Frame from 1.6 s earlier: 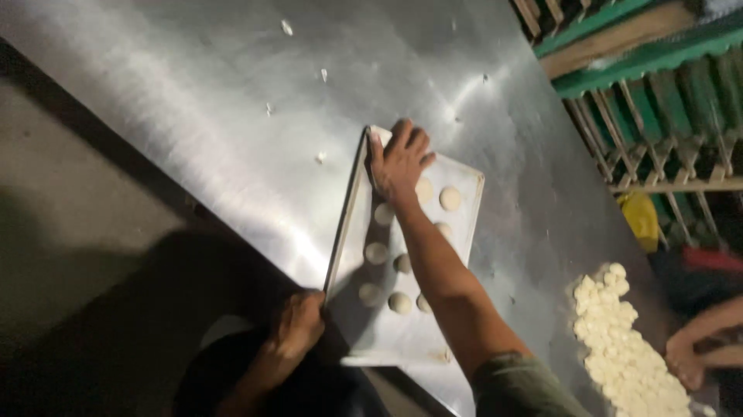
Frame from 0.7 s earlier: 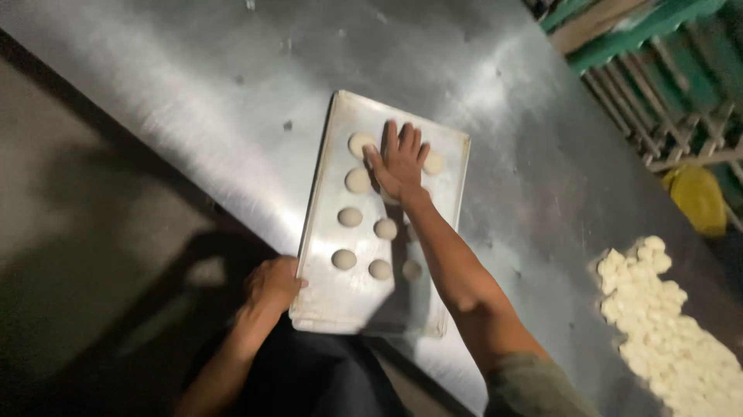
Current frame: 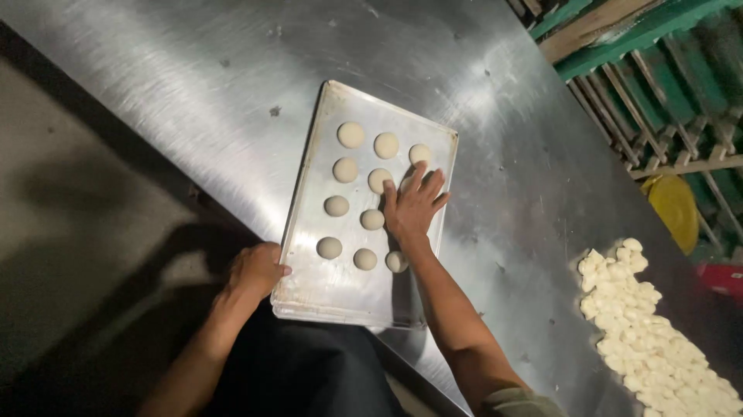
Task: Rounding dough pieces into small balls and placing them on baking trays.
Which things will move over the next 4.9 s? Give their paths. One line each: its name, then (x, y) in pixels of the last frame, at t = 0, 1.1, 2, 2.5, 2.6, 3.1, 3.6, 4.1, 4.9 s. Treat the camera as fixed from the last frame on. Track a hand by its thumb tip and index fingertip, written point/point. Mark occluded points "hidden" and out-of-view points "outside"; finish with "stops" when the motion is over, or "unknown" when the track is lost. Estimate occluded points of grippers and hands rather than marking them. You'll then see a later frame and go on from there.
metal baking tray with twelve dough balls: (368, 202) (360, 206) (343, 186) (326, 196) (307, 194) (106, 148) outside hidden hidden
left hand: (291, 266)/(279, 262) (297, 274)/(284, 271) (278, 271)/(263, 275) (254, 277)/(238, 288) (232, 279)/(217, 293) outside outside (215, 237)/(199, 224) (500, 231)/(507, 223)
right hand: (386, 181)/(423, 160) (291, 182)/(317, 145) (349, 215)/(363, 180) (373, 216)/(386, 192) (381, 231)/(390, 217) (232, 244)/(226, 262) (134, 251)/(141, 231) (349, 312)/(351, 312) (462, 340)/(465, 329)

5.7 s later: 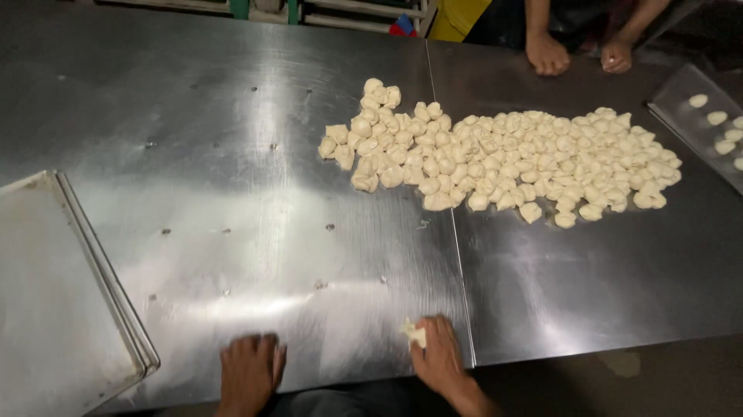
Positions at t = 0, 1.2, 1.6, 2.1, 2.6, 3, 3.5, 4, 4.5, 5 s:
small dough ball: (416, 335) (423, 307) (427, 389) (438, 376) (447, 366) hidden hidden hidden hidden (486, 341)
left hand: (285, 351)/(275, 337) (350, 305)/(341, 298) (413, 351)/(411, 381) (423, 400)/outside (324, 376)/(318, 365) (371, 285)/(361, 281) (333, 368)/(327, 359) (403, 341)/(399, 333) (403, 304)/(395, 296) (403, 361)/(399, 349)
right hand: (414, 335)/(417, 320) (412, 293)/(420, 293) (434, 363)/(424, 373) (437, 365)/(437, 382) (437, 363)/(446, 355) (413, 275)/(422, 266) (448, 333)/(445, 319) (425, 310)/(425, 299) (466, 274)/(468, 266) (474, 326)/(472, 321)

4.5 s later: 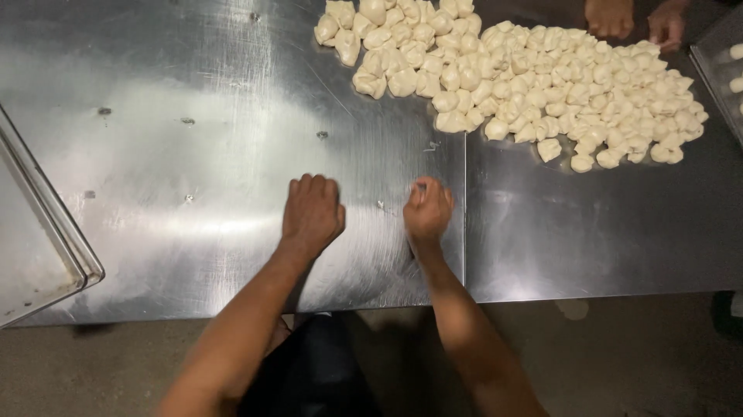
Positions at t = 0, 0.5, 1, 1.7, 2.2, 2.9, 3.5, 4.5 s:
small dough ball: hidden (420, 265) hidden hidden (421, 212) (343, 175) (158, 220) outside
left hand: (337, 206)/(330, 195) (324, 262)/(322, 250) (367, 198)/(359, 187) (339, 202)/(334, 192) (325, 205)/(329, 192) (314, 243)/(322, 222) outside outside
right hand: (415, 190)/(419, 182) (409, 243)/(408, 238) (409, 175)/(415, 170) (427, 185)/(430, 179) (413, 208)/(418, 200) (354, 181)/(367, 165) (235, 225)/(255, 204) outside

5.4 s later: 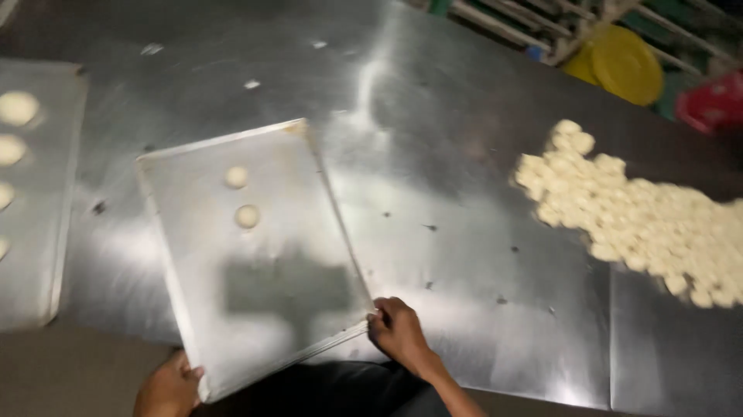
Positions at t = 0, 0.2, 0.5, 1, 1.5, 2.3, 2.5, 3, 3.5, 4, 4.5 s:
stack of metal baking trays: (255, 253) (243, 259) (312, 193) stops
small dough ball: hidden hidden hidden (550, 212) (576, 293) (557, 258) (552, 251) (542, 232) (510, 303) (496, 343) hidden
left hand: (194, 368)/(193, 362) (196, 359)/(187, 342) (240, 328)/(227, 316) (454, 290)/(448, 277) (515, 226)/(521, 214) (469, 272)/(460, 268) (456, 295)/(450, 286) (509, 236)/(501, 229) (496, 274)/(481, 277) (445, 268)/(432, 269) (432, 290)/(426, 282)
right hand: (373, 315)/(375, 307) (368, 317)/(369, 308) (465, 273)/(464, 260) (531, 218)/(538, 201) (592, 296)/(580, 282) (490, 267)/(500, 262) (503, 304)/(504, 296) (541, 232)/(548, 233) (517, 290)/(510, 291) (486, 320)/(493, 337) (490, 301)/(496, 296)

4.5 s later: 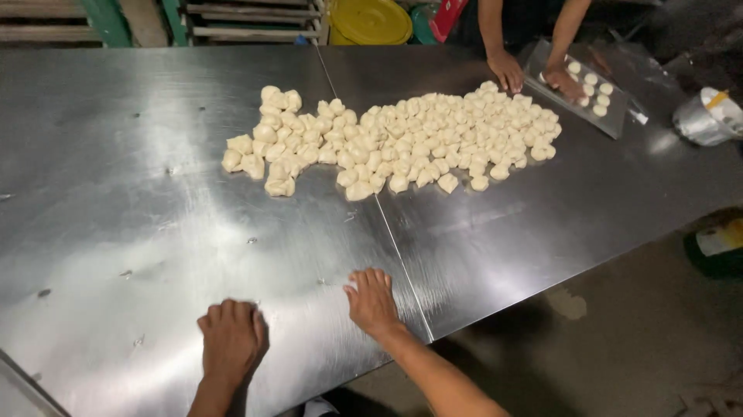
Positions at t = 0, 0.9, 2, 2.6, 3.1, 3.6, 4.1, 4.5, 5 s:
small dough ball: hidden hidden hidden hidden hidden hidden hidden (259, 376) outside
small dough ball: hidden hidden hidden hidden hidden (352, 270) (372, 294) (387, 312) outside
left hand: (260, 315)/(251, 310) (276, 284)/(270, 281) (309, 302)/(300, 293) (288, 282)/(281, 282) (269, 358)/(262, 350) (305, 303)/(299, 294) (302, 300)/(292, 293) (263, 381)/(262, 355) (1, 407)/outside
right hand: (347, 288)/(351, 279) (357, 251)/(361, 243) (338, 264)/(337, 254) (351, 237)/(353, 232) (376, 298)/(373, 289) (349, 267)/(350, 255) (375, 265)/(379, 259) (380, 308)/(387, 289) (131, 416)/(130, 388)

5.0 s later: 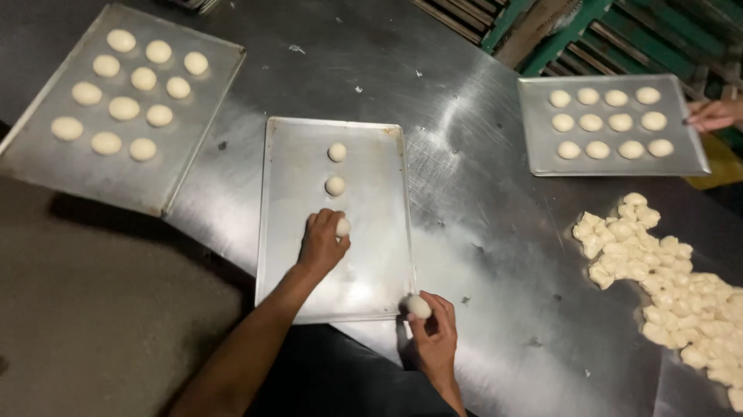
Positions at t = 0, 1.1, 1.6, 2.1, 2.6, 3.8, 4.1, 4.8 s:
small dough ball: (342, 227) (332, 207) (338, 210) (337, 215) (337, 215) (337, 215) (337, 215) hidden
small dough ball: (418, 307) (342, 238) (341, 240) (339, 250) stops
small dough ball: hidden hidden hidden hidden hidden (564, 412) (569, 323) (631, 334)
left hand: (345, 238)/(342, 213) (335, 219)/(334, 198) (342, 223)/(336, 205) (321, 235)/(308, 222) (520, 306)/(519, 296) (464, 362)/(461, 346) (541, 317)/(534, 307) (588, 320)/(583, 306)
right hand: (414, 314)/(423, 296) (337, 254)/(348, 235) (331, 252)/(347, 239) (460, 274)/(461, 264) (590, 300)/(596, 284) (556, 409)/(561, 401) (560, 319)/(571, 320) (620, 333)/(637, 328)

